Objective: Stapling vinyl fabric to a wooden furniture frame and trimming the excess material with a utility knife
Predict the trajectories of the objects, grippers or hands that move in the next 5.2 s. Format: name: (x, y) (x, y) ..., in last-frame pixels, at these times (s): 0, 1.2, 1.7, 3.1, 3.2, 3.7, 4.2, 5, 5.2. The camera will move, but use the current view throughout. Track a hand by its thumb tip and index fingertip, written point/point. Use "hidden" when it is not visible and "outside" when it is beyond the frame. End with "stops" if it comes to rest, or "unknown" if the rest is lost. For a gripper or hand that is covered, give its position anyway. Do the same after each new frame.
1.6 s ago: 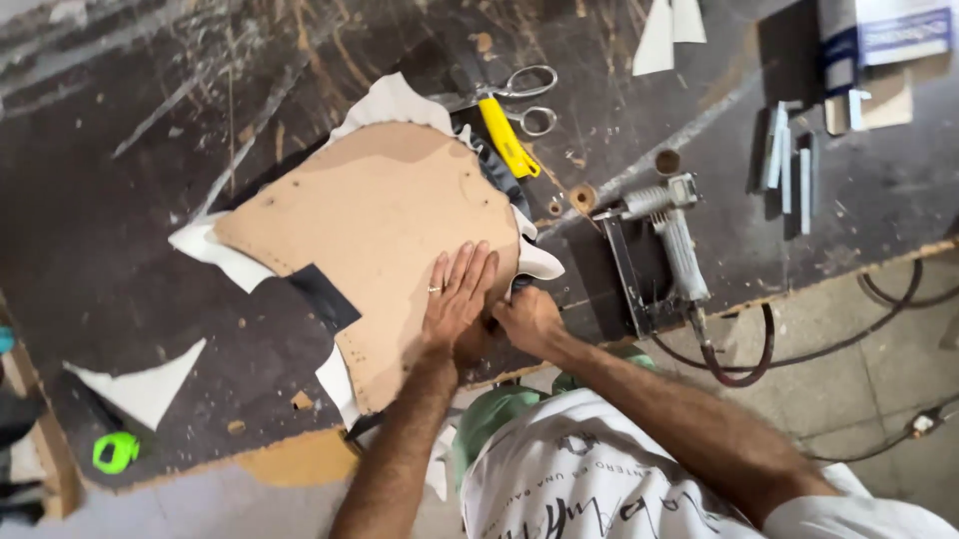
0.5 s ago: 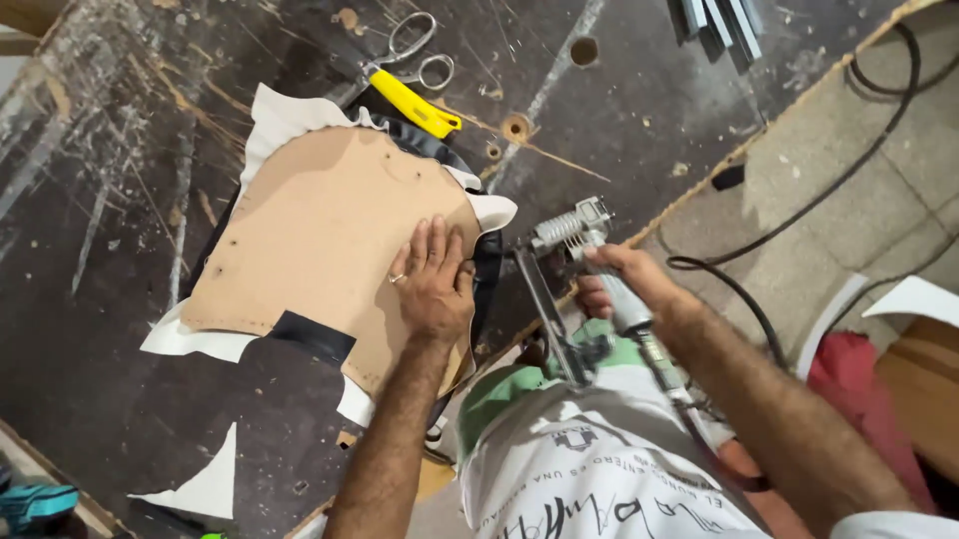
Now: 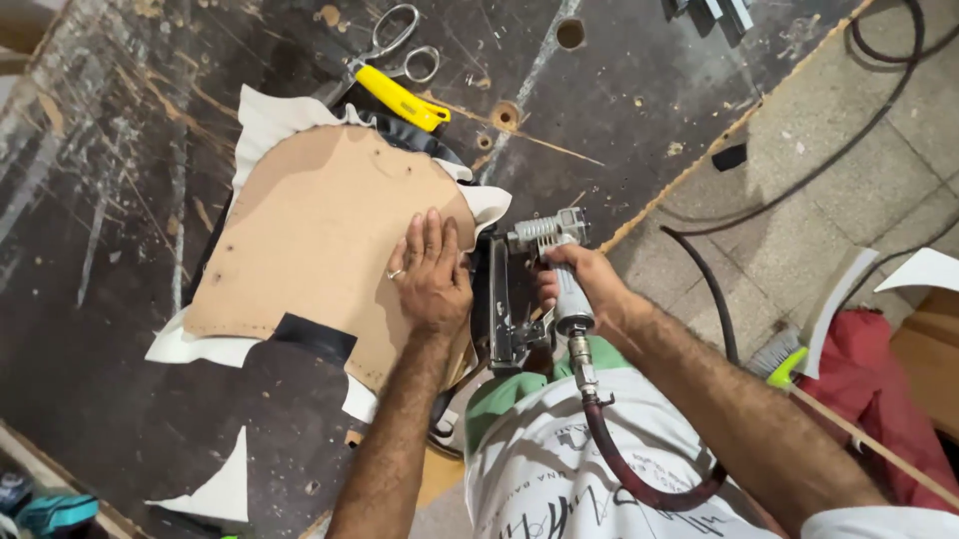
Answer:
wooden seat panel with black vinyl cover: (337, 243) (340, 248) (339, 259) (366, 256) (389, 266) (398, 276) (412, 271) (392, 264) (392, 264)
silver pneumatic staple gun: (550, 277) (557, 321) (613, 154) (607, 137) stops
left hand: (460, 255)/(454, 220) (465, 252)/(459, 230) (456, 258)/(449, 235) (472, 348)/(419, 312) (504, 357)/(443, 324) (519, 342)/(463, 314) (512, 337)/(457, 307) (493, 357)/(474, 325) (497, 388)/(487, 335)
right hand: (546, 252)/(541, 262) (559, 300)/(546, 311) (623, 135)/(668, 109) (507, 340)/(512, 344) (531, 341)/(529, 342) (512, 356)/(531, 366) (521, 361)/(537, 377) (500, 366)/(522, 375) (502, 355)/(525, 365)

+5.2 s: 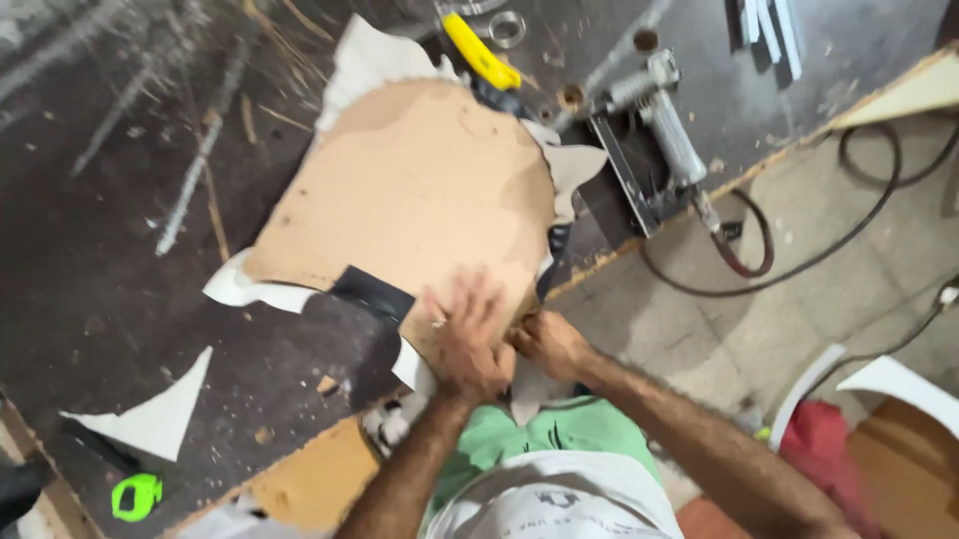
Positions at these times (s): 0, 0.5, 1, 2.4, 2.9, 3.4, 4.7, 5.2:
wooden seat panel with black vinyl cover: (420, 202) (401, 214) (355, 167) (314, 335) (301, 354) (276, 372) (272, 345) (209, 406)
left hand: (501, 344)/(504, 284) (503, 343)/(504, 353) (396, 281)/(382, 397) (405, 428)/(396, 411) (439, 361)/(443, 375) (411, 397)/(432, 395) (385, 405)/(410, 404) unknown
right hand: (502, 328)/(521, 344) (521, 336)/(556, 350) (462, 232)/(527, 252) (249, 258)/(205, 246) (274, 415)/(231, 389) (341, 471)/(317, 461) (255, 346)/(202, 328) (334, 454)/(296, 468)

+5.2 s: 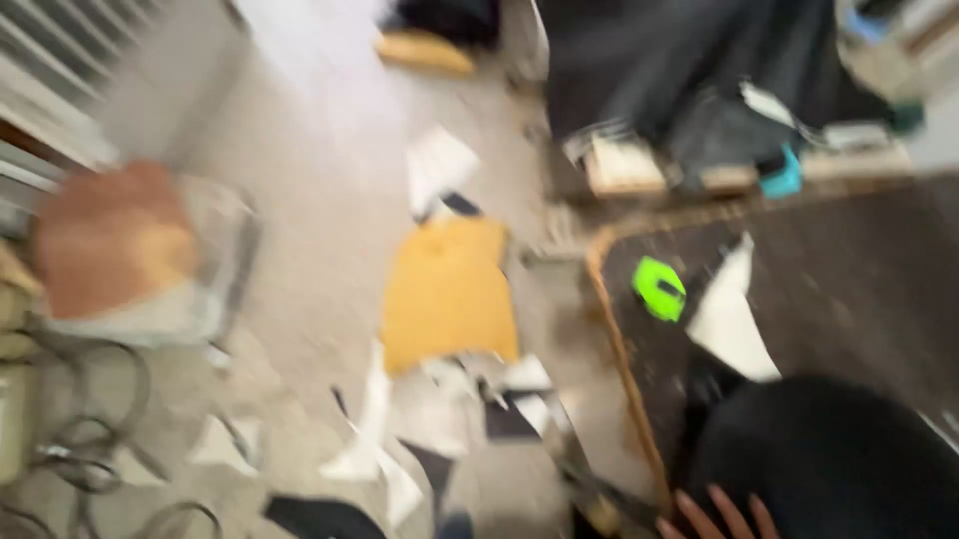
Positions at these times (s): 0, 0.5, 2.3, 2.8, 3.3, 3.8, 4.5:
wooden seat panel with black vinyl cover: (817, 472) (847, 468) outside outside outside outside outside
right hand: (648, 538)/(642, 477) (763, 503)/(804, 461) outside outside outside outside outside

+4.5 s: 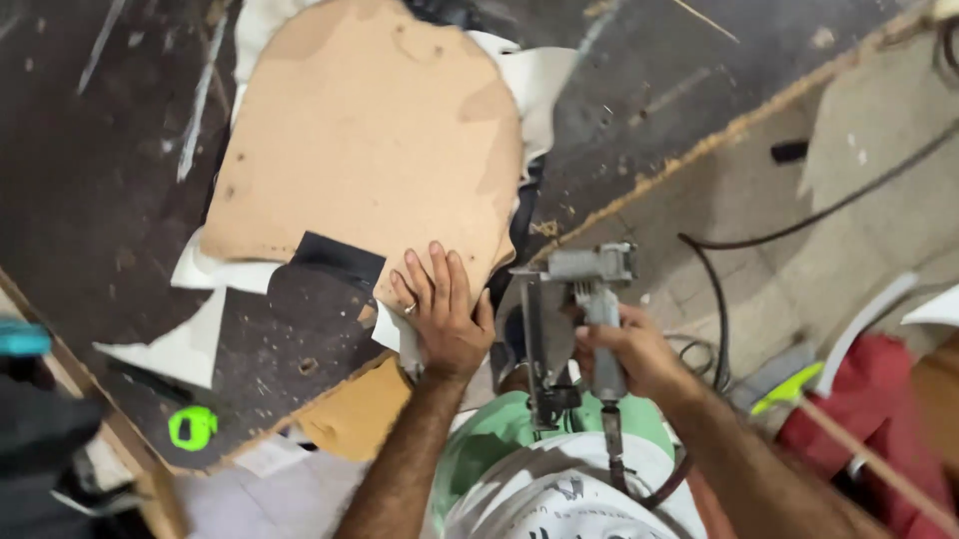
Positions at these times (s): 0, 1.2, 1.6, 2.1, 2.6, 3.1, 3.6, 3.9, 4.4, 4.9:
silver pneumatic staple gun: (584, 314) (520, 335) (515, 341) (668, 218) outside outside outside outside (695, 189) (574, 287)
left hand: (489, 292)/(454, 255) (482, 294)/(456, 257) (481, 292)/(458, 256) (491, 290)/(458, 257) (492, 293)/(461, 256) (496, 293)/(464, 245) (516, 243)/(457, 211) (513, 247)/(458, 216) stops
right hand: (582, 337)/(584, 328) (516, 341)/(513, 335) (513, 341)/(512, 336) (678, 209)/(667, 213) (580, 209)/(572, 222) (509, 266)/(504, 253) (493, 254)/(494, 247) (690, 40)/(722, 5) (683, 207)/(686, 201) (567, 300)/(567, 297)

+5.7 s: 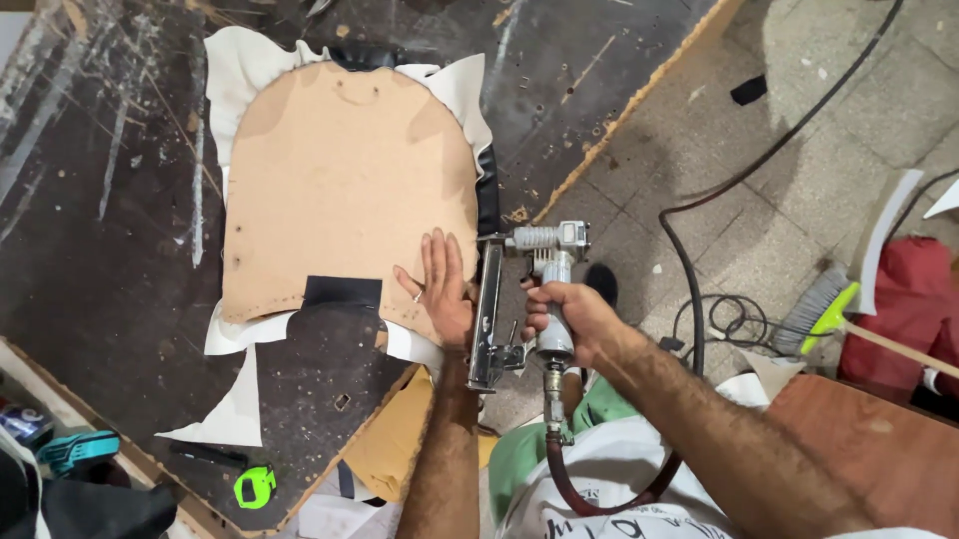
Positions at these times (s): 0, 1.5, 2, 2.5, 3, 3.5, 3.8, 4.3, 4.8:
wooden seat panel with black vinyl cover: (348, 187) (325, 167) (317, 183) (315, 188) (326, 185) (323, 168) (319, 171) (323, 171) (327, 191)
silver pneumatic staple gun: (536, 287) outside outside outside outside outside (617, 59) (564, 265) (542, 286)
left hand: (467, 282)/(449, 235) (448, 203)/(420, 172) (450, 199)/(419, 167) (452, 202)/(422, 171) (503, 231)/(442, 178) (498, 230)/(440, 179) (494, 233)/(439, 180) (487, 278)/(448, 216) (480, 292)/(448, 224)
right hand: (531, 295)/(531, 294) (507, 206)/(518, 203) (501, 214)/(503, 204) (500, 231)/(515, 233) (517, 247)/(522, 244) outside (604, 63)/(621, 64) (577, 300)/(593, 270) (558, 313)/(540, 271)

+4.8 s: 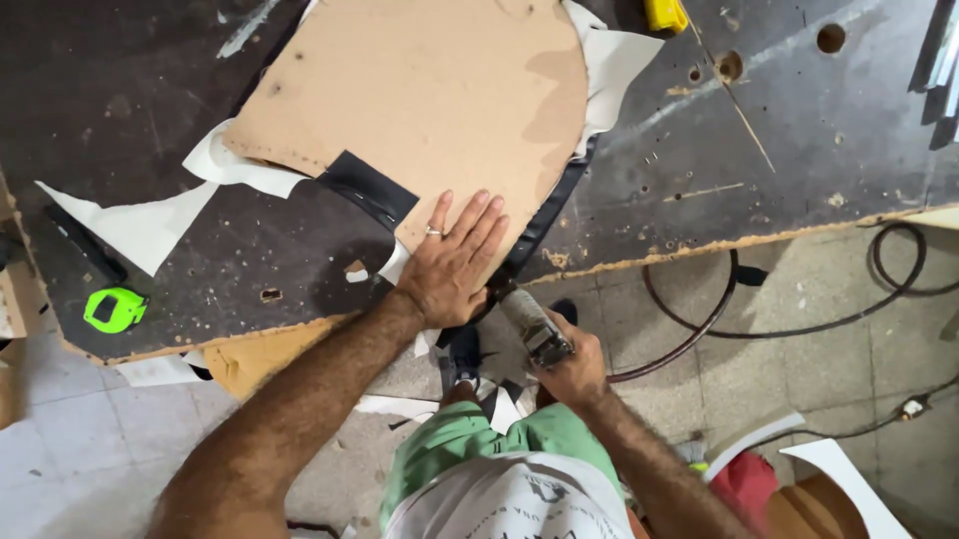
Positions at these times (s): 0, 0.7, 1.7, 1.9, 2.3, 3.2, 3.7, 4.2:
silver pneumatic staple gun: (535, 325) (541, 322) (534, 326) (535, 337) (544, 339) (521, 323) (572, 331) (757, 139)
left hand: (484, 291)/(510, 217) (486, 288)/(511, 216) (463, 289)/(508, 216) (463, 286)/(508, 215) (468, 293)/(506, 215) (466, 303)/(488, 234) (464, 300)/(486, 235) (475, 307)/(489, 224)
right hand: (528, 354)/(540, 309) (536, 349)/(546, 314) (532, 357)/(544, 324) (529, 363)/(541, 325) (536, 367)/(548, 342) (519, 343)/(528, 329) (573, 355)/(575, 344) (710, 195)/(733, 133)

